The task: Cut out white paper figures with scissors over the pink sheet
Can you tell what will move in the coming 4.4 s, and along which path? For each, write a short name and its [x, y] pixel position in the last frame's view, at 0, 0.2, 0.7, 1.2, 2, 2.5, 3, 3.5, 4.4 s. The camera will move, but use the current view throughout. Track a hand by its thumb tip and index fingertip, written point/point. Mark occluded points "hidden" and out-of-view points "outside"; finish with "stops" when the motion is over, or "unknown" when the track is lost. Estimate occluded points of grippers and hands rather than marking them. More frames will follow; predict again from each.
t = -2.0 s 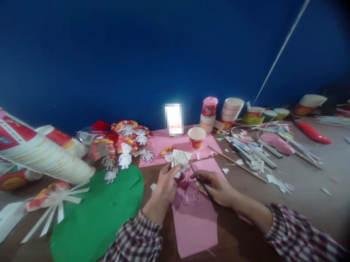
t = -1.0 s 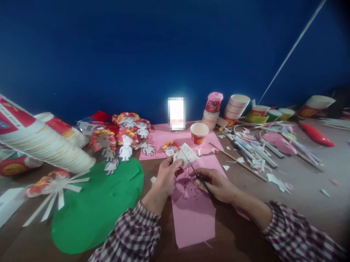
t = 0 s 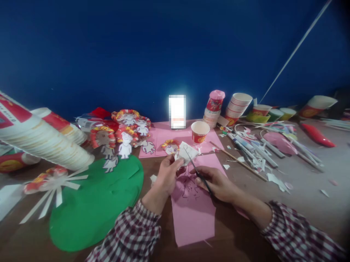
white paper piece with drawn figure: [186, 153] [185, 156] [186, 160] stops
left hand: [185, 159]/[183, 156] [188, 161]/[187, 158] [192, 163]/[192, 162] stops

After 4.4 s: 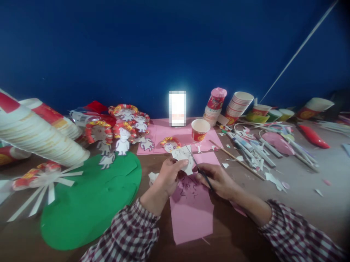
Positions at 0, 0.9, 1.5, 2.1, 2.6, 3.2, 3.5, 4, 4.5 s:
white paper piece with drawn figure: [184, 157] [183, 156] [182, 155] [183, 152] [184, 149] [172, 143] [175, 142] [182, 146] [196, 153]
black-handled scissors: [200, 171] [200, 171] [199, 171] [198, 173] [198, 174] [199, 174] [198, 175] [212, 162] [212, 155]
left hand: [190, 161]/[191, 159] [189, 160]/[187, 159] [187, 158]/[185, 158] [190, 162]/[187, 161] [186, 158]/[182, 156] [174, 151]/[172, 151] [175, 151]/[173, 152] [180, 153]/[176, 154] [195, 162]/[191, 160]
right hand: [195, 175]/[193, 174] [196, 176]/[193, 175] [194, 177]/[193, 177] [195, 180]/[194, 178] [195, 181]/[197, 181] [197, 179]/[192, 174] [195, 182]/[191, 175] [201, 170]/[203, 156] [203, 165]/[205, 154]

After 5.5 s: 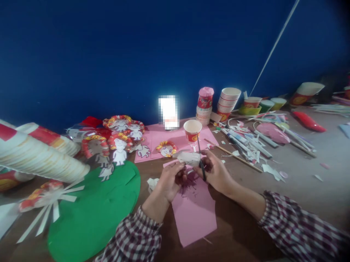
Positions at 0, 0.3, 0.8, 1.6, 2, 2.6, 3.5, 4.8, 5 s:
white paper piece with drawn figure: [188, 157] [188, 157] [170, 148] [170, 147] [173, 149] [181, 154] [184, 155] stops
black-handled scissors: [201, 160] [201, 160] [193, 176] [191, 177] [192, 176] [192, 174] stops
left hand: [186, 163]/[183, 166] [187, 163]/[185, 166] [171, 155]/[169, 159] [169, 154]/[169, 157] [172, 156]/[172, 159] [179, 159]/[178, 165] [182, 160]/[180, 167] stops
right hand: [194, 168]/[197, 155] [193, 169]/[196, 156] [190, 182]/[185, 176] [189, 185]/[190, 186] [188, 184]/[188, 184] [190, 181]/[188, 181] [188, 182]/[187, 179] [188, 182]/[190, 181] [188, 182]/[191, 181]

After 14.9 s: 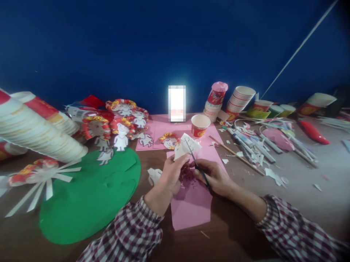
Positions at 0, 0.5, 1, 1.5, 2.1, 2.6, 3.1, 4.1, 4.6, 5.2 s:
white paper piece with drawn figure: [186, 146] [186, 146] [186, 147] [186, 146] [187, 146] [188, 147] [187, 147] [190, 148] [190, 148] [170, 137]
left hand: [191, 154]/[188, 156] [190, 155]/[188, 157] [190, 155]/[188, 156] [192, 154]/[187, 155] [191, 155]/[188, 156] [193, 156]/[190, 159] [193, 156]/[189, 158] [193, 157]/[192, 157] [193, 156]/[192, 158] [174, 144]/[172, 144]
right hand: [191, 174]/[189, 168] [193, 175]/[189, 169] [192, 175]/[188, 169] [199, 168]/[193, 170] [198, 170]/[192, 170] [195, 173]/[191, 170] [195, 173]/[191, 170] [199, 169]/[192, 171] [196, 174]/[189, 167] [194, 183]/[188, 176]

